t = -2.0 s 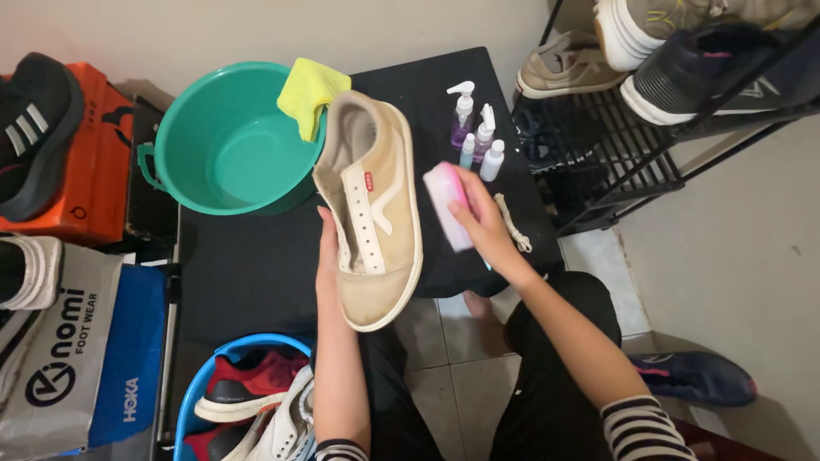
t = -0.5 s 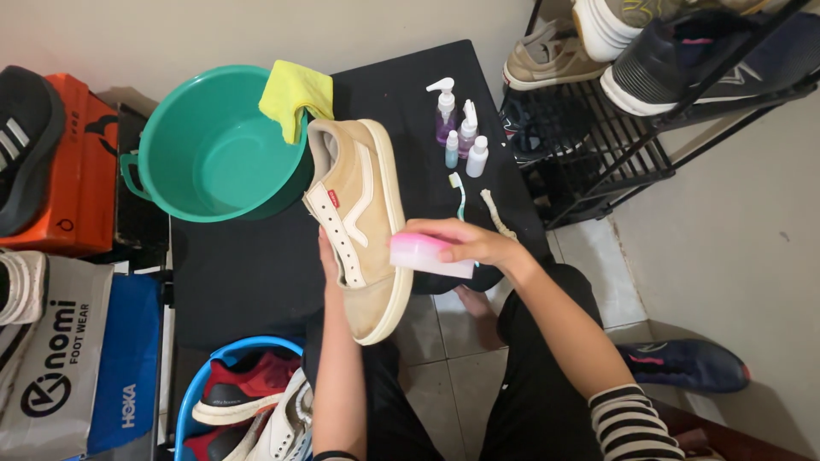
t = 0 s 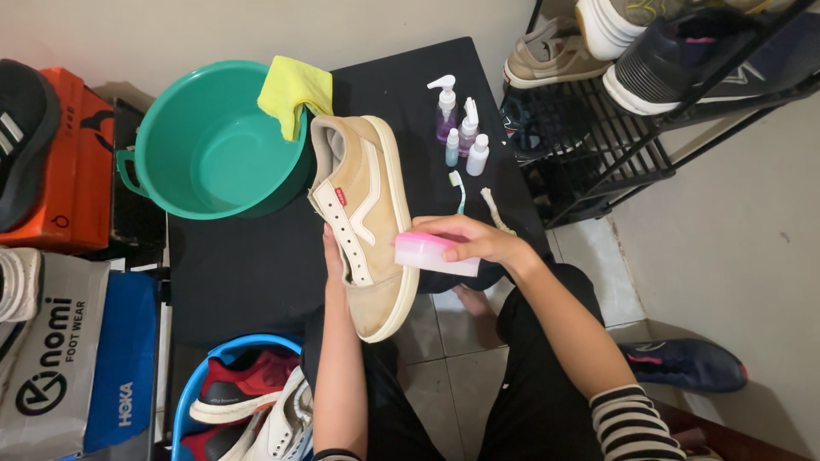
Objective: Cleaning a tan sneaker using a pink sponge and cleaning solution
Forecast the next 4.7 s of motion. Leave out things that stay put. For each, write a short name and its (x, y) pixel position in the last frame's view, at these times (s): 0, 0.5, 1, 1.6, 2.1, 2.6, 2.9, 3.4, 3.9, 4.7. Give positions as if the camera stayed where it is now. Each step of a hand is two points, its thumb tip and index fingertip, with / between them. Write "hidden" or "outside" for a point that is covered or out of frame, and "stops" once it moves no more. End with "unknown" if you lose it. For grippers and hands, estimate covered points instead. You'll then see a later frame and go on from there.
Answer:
tan sneaker without laces: (364, 225) (367, 224) (376, 236) (367, 234) (374, 233) (380, 235) (380, 233) stops
pink scrubbing brush: (434, 254) (435, 250) (430, 198) (423, 234) (407, 240) (412, 226) (427, 221) (433, 183) (428, 186) (412, 230)
left hand: (341, 234)/(354, 220) (353, 222)/(359, 209) (364, 241)/(347, 208) (355, 244)/(334, 205) (368, 242)/(339, 196) (372, 244)/(345, 197) (373, 241)/(343, 195) (375, 247)/(354, 199) (376, 233)/(361, 207) (379, 235)/(356, 205)
right hand: (452, 259)/(411, 243) (445, 258)/(410, 234) (417, 213)/(428, 160) (405, 257)/(428, 205) (393, 257)/(393, 235) (396, 240)/(401, 219) (403, 250)/(427, 196) (419, 196)/(438, 148) (411, 203)/(431, 156) (396, 250)/(399, 215)

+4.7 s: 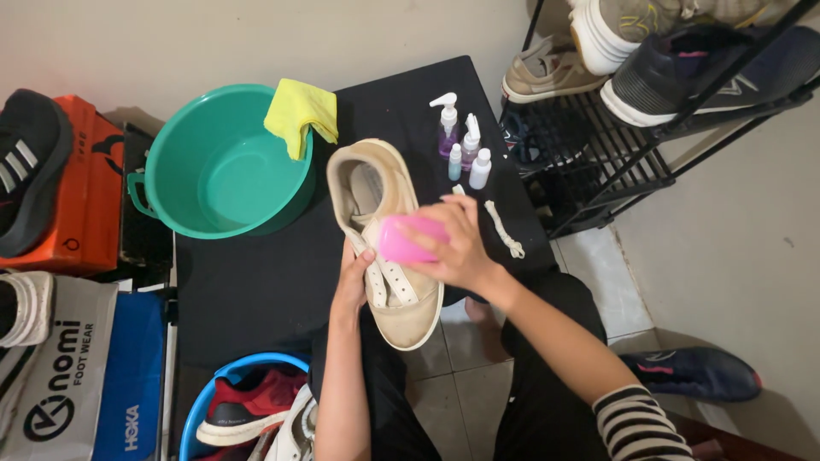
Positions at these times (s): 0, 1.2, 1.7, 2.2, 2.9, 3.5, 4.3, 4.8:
pink scrubbing brush: (411, 239) (417, 236) (414, 237) (415, 222) (441, 166) (433, 205) (425, 209) (418, 214)
left hand: (379, 246)/(356, 218) (396, 253)/(367, 210) (392, 251)/(363, 211) (385, 248)/(363, 214) (373, 235)/(355, 211) (338, 239)/(360, 221) (366, 226)/(347, 203) (365, 215)/(349, 201)
right hand: (395, 260)/(398, 226) (394, 257)/(413, 220) (391, 256)/(402, 221) (397, 240)/(411, 200) (427, 178)/(447, 137) (431, 195)/(420, 173) (420, 198)/(414, 186) (410, 206)/(409, 185)

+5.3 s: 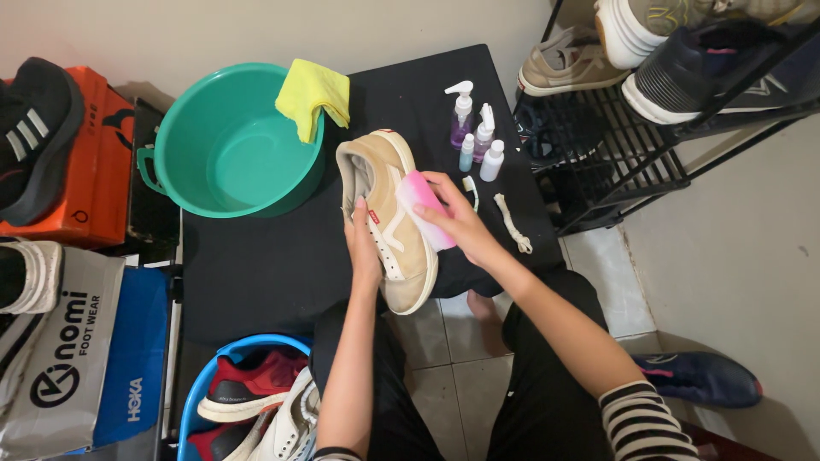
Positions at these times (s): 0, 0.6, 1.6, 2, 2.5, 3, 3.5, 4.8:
tan sneaker without laces: (388, 220) (411, 223) (406, 229) (404, 228) (405, 230) (411, 223) stops
pink scrubbing brush: (425, 210) (455, 169) (447, 201) (441, 211) (446, 210) (447, 186) (447, 201) (463, 162)
left hand: (368, 190)/(356, 185) (376, 195)/(375, 192) (409, 215)/(340, 179) (398, 211)/(374, 182) (415, 239)/(379, 183) (431, 235)/(379, 181) (429, 228)/(371, 185) (424, 216)/(372, 184)
right hand: (415, 206)/(418, 175) (436, 191)/(448, 145) (448, 194)/(447, 169) (436, 209)/(436, 171) (444, 213)/(449, 171) (437, 204)/(447, 172) (436, 219)/(439, 199) (441, 183)/(463, 144)

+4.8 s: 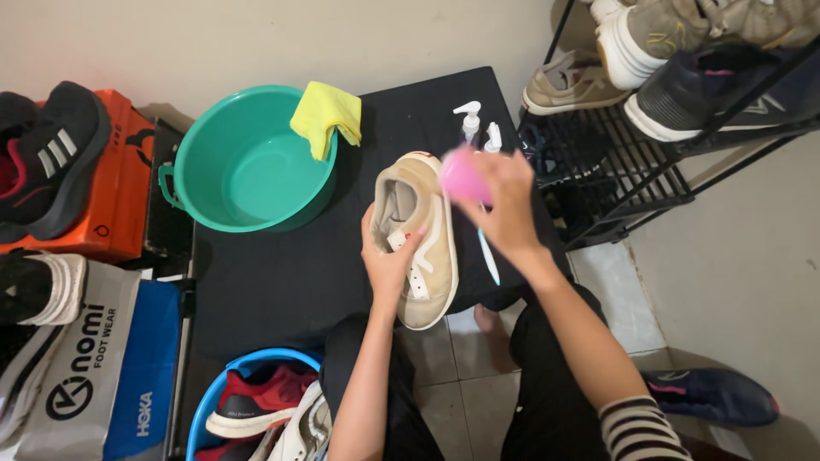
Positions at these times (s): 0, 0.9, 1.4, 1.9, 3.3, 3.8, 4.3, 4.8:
tan sneaker without laces: (416, 237) (391, 219) (366, 220) (381, 215) (422, 209) (433, 210) (439, 197) (435, 208)
pink scrubbing brush: (465, 177) (453, 202) (438, 215) (440, 218) (485, 153) (500, 169) (499, 180) (478, 176)
left hand: (429, 228)/(377, 199) (412, 239)/(343, 226) (377, 223)/(314, 228) (398, 225)/(335, 211) (433, 224)/(387, 186) (439, 224)/(395, 191) (483, 250)/(384, 209) (471, 253)/(380, 211)
right hand: (445, 197)/(465, 159) (449, 200)/(460, 163) (433, 212)/(434, 176) (435, 214)/(440, 192) (482, 138)/(483, 119) (491, 160)/(502, 134) (492, 177)/(515, 149) (446, 200)/(484, 149)

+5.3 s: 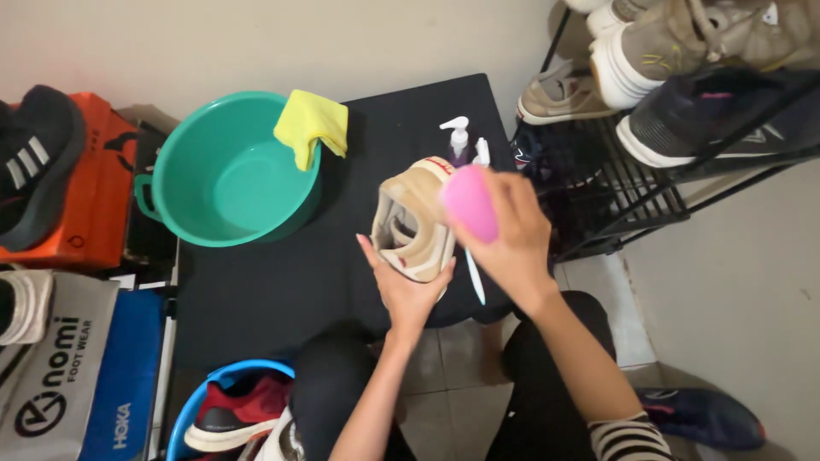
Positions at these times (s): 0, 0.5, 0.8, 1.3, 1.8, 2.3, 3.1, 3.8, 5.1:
tan sneaker without laces: (416, 220) (431, 216) (430, 220) (433, 237) (426, 235) (428, 234) (423, 247) (407, 259) (395, 255)
pink scrubbing brush: (470, 202) (509, 188) (528, 178) (518, 180) (525, 187) (503, 190) (489, 208) (472, 239) (484, 182)
left hand: (459, 267)/(360, 233) (473, 261)/(369, 230) (469, 263)/(368, 230) (458, 281)/(376, 226) (433, 283)/(382, 178) (431, 279)/(398, 182) (452, 290)/(402, 225) (422, 289)/(407, 227) (404, 278)/(391, 231)
right hand: (446, 214)/(478, 176) (477, 202)/(517, 151) (491, 192)/(539, 139) (528, 162)/(504, 122) (541, 155)/(474, 147) (525, 164)/(502, 150) (494, 178)/(484, 182) (466, 260)/(449, 234) (470, 199)/(488, 174)

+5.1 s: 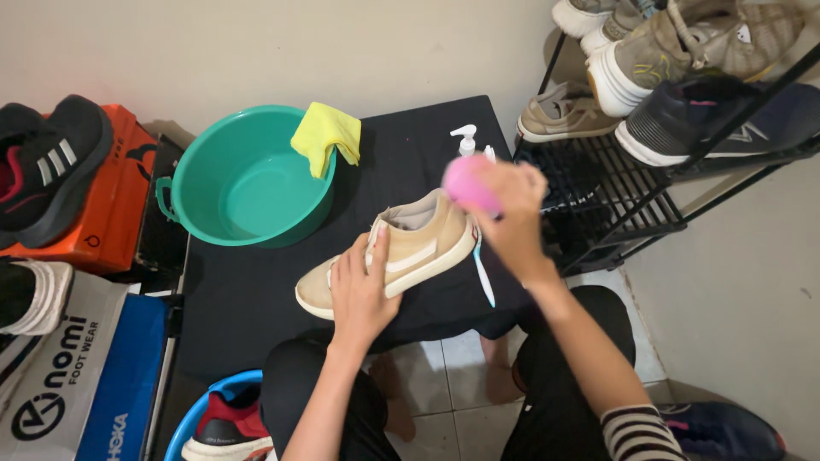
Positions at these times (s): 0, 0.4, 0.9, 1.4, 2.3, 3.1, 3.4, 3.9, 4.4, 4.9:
tan sneaker without laces: (388, 254) (388, 251) (393, 252) (400, 252) (396, 251) (401, 247) (399, 246) (403, 243) (411, 244) (414, 267)
pink scrubbing brush: (471, 186) (463, 194) (473, 188) (496, 182) (456, 240) (450, 243) (496, 190) (479, 216) (504, 196) (482, 211)
left hand: (397, 279)/(385, 227) (396, 273)/(376, 225) (398, 276)/(374, 226) (404, 278)/(364, 231) (400, 279)/(366, 228) (400, 286)/(374, 231) (395, 283)/(373, 231) (399, 285)/(377, 233) (404, 282)/(384, 239) (399, 289)/(404, 245)
right hand: (459, 202)/(475, 178) (450, 213)/(466, 185) (458, 208)/(462, 174) (475, 198)/(504, 163) (432, 266)/(443, 234) (430, 263)/(445, 225) (478, 213)/(502, 167) (464, 238)/(487, 192) (534, 173)/(516, 162) (505, 196)/(488, 173)

